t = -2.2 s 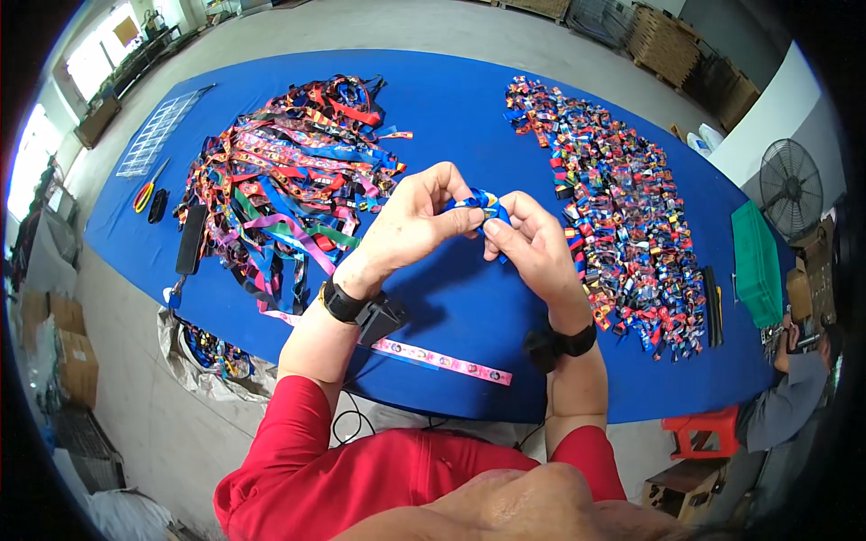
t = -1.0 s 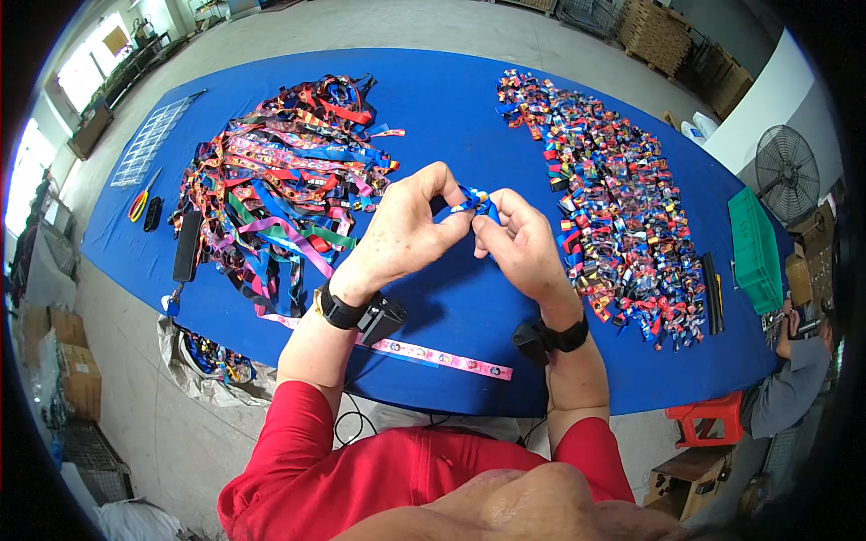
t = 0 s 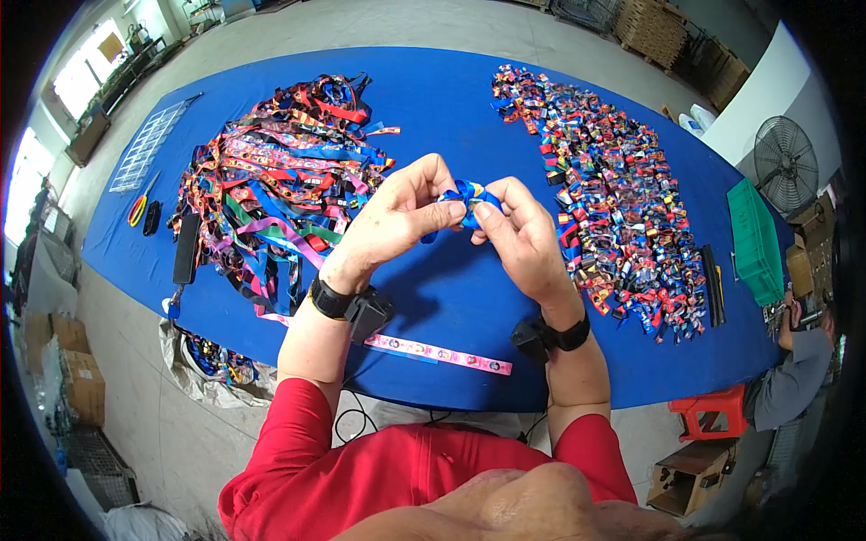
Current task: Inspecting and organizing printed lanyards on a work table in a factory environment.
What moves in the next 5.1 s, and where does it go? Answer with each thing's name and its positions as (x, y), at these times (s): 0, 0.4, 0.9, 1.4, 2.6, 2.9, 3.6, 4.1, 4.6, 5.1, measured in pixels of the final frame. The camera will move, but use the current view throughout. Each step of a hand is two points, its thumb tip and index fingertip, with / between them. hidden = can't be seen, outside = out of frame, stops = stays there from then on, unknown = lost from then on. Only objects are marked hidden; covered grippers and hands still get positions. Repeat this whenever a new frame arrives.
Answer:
blue printed lanyard: (471, 196) (477, 198) (474, 192) (474, 192) (477, 205) (480, 209) (487, 227) (486, 227) (493, 211) (496, 205)
left hand: (466, 206)/(447, 199) (472, 213)/(453, 203) (468, 207)/(449, 200) (465, 204)/(450, 199) (459, 213)/(457, 205) (466, 215)/(465, 208) (468, 236)/(462, 233) (467, 236)/(462, 233) (464, 232)/(466, 228) (488, 228)/(482, 205)
right hand: (479, 206)/(479, 209) (475, 215)/(485, 209) (476, 211)/(481, 207) (478, 209)/(472, 213) (489, 199)/(478, 209) (491, 198)/(482, 208) (501, 202)/(487, 217) (501, 189)/(490, 208) (508, 180)/(500, 186) (519, 174)/(518, 176)

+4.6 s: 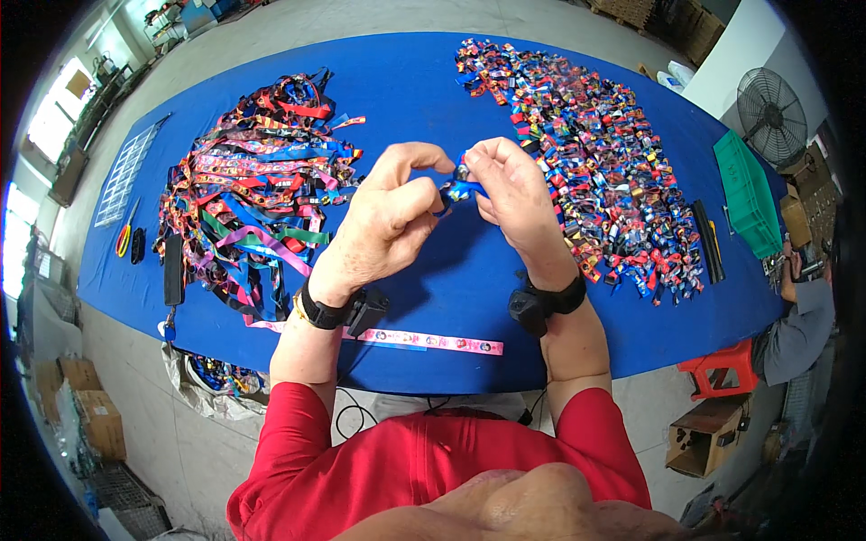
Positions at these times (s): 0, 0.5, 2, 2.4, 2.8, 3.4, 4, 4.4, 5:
blue printed lanyard: (457, 189) (460, 182) (441, 177) (444, 183) (452, 185) (445, 199) (464, 215) (460, 206) (443, 178)
left hand: (429, 215)/(428, 211) (453, 208)/(446, 184) (430, 167)/(441, 174) (437, 175)/(441, 181) (441, 178)/(441, 183) (464, 209)/(457, 211) (463, 201)/(461, 221) (458, 194)/(454, 215) (425, 161)/(450, 172)
right hand: (470, 155)/(464, 163) (480, 148)/(480, 150) (460, 166)/(455, 160) (470, 165)/(470, 163) (480, 162)/(479, 157) (459, 187)/(464, 187) (462, 176)/(465, 180) (464, 164)/(464, 171) (466, 167)/(463, 164)

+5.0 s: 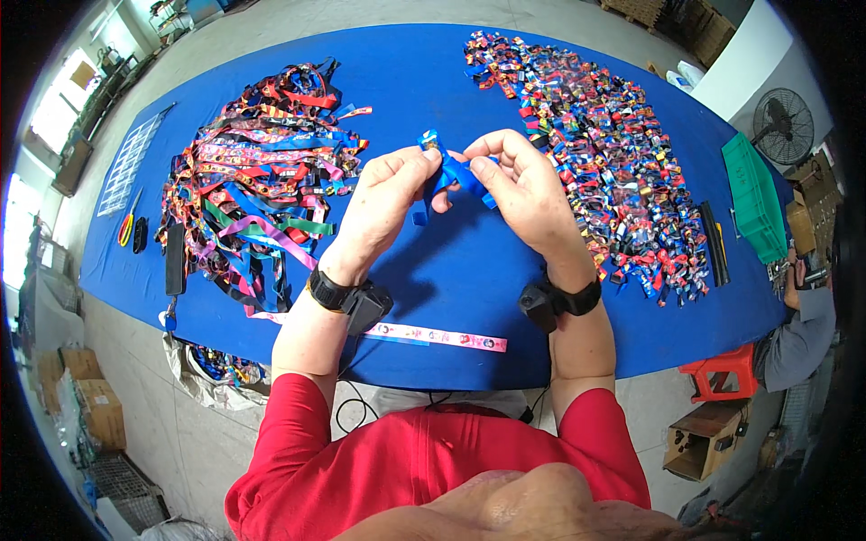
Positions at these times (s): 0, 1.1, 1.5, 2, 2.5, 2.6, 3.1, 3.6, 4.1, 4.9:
blue printed lanyard: (452, 170) (463, 170) (464, 179) (453, 169) (463, 180) (458, 174) (479, 176) (460, 181) (458, 180) (455, 161)
left hand: (433, 153)/(459, 164) (425, 147)/(416, 144) (456, 176)/(470, 161) (450, 173)/(461, 157) (459, 180)/(466, 184) (461, 183)/(467, 191) (462, 181)/(476, 179) (453, 188)/(455, 177) (465, 199)/(463, 197) (452, 177)/(458, 182)
right hand: (475, 160)/(472, 157) (481, 156)/(479, 154) (490, 144)/(475, 156) (491, 145)/(474, 151) (476, 160)/(475, 157) (465, 168)/(467, 164) (482, 148)/(484, 151) (467, 164)/(471, 162) (464, 164)/(465, 167) (469, 156)/(471, 161)

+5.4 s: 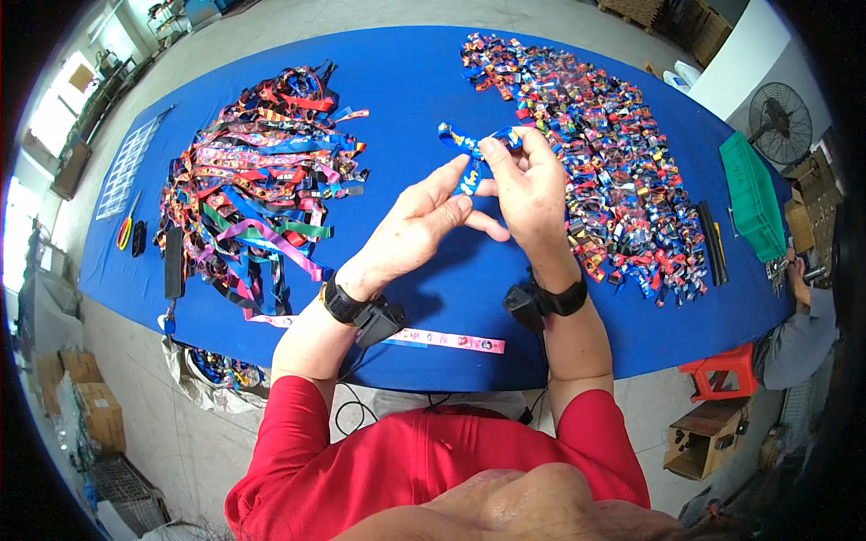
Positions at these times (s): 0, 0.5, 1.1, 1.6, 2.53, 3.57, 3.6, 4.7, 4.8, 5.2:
blue printed lanyard: (476, 154) (494, 127) (431, 252) (385, 336) (421, 298) stops
left hand: (467, 195)/(474, 158) (467, 226)/(486, 224) (432, 267)/(443, 254) (380, 321)/(385, 330) (415, 290)/(412, 298) (363, 337)/(360, 334) (360, 353)/(360, 349) outside outside (318, 472)/(306, 454)
right hand: (487, 141)/(491, 145) (513, 130)/(513, 133) (454, 238)/(456, 233) (444, 353)/(440, 330) (522, 362)/(520, 353) (535, 348)/(532, 343) (537, 347)/(534, 341) (542, 339)/(542, 331) (542, 338)/(543, 332) (571, 330)/(572, 324)

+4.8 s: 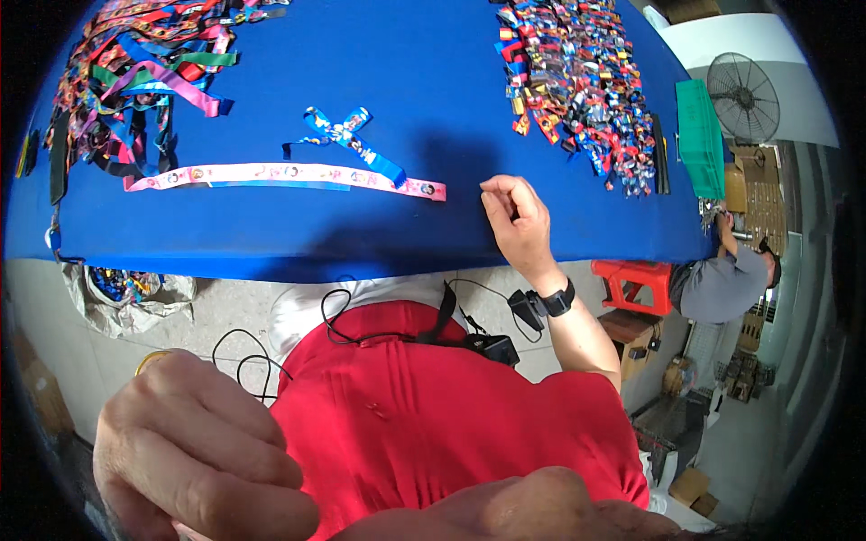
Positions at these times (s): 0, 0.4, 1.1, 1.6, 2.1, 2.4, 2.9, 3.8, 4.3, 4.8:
left hand: outside (210, 403)/(187, 371) (124, 203)/(128, 197) (141, 194)/(144, 190) (140, 193)/(143, 188) (138, 191)/(142, 186) (143, 185)/(149, 189) (157, 177)/(160, 184) stops
right hand: (489, 195)/(490, 187) (520, 192)/(521, 185) (650, 222)/(655, 223) (645, 215)/(645, 216) (634, 213)/(637, 213) (635, 211)/(635, 213) (641, 209)/(642, 212) (184, 151)/(185, 157) (263, 486)/(332, 476) (282, 454)/(341, 447)

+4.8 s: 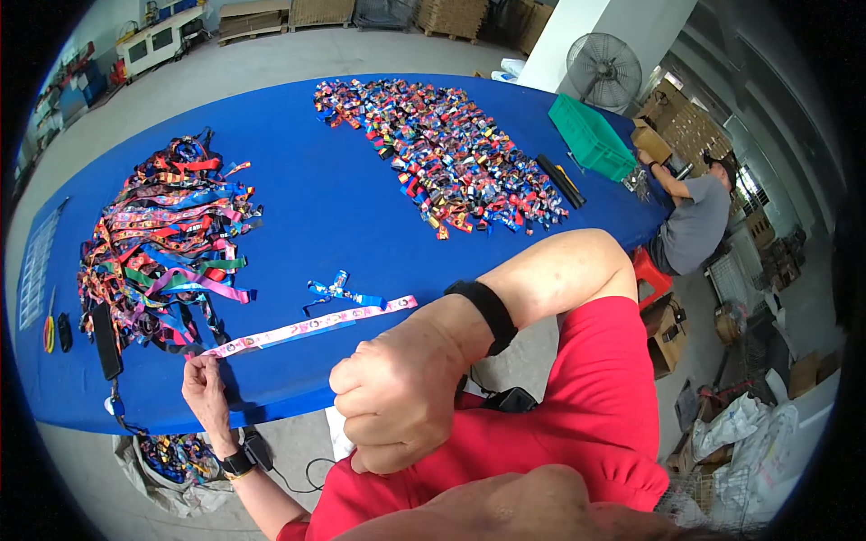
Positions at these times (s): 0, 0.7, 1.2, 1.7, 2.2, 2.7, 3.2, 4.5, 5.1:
left hand: (208, 357)/(211, 365) (204, 359)/(207, 368) (201, 360)/(204, 365) (197, 360)/(199, 364) (193, 359)/(195, 366) (197, 359)/(199, 364) (199, 360)/(201, 364) (161, 375)/(159, 381) (167, 380)/(169, 386)
right hand: (363, 448)/(396, 421) (335, 371)/(352, 361) (290, 312)/(304, 302) (277, 288)/(283, 281) (292, 280)/(299, 274) (311, 276)/(322, 275) (330, 270)/(331, 270) (342, 234)/(343, 236) (342, 230)/(343, 231)

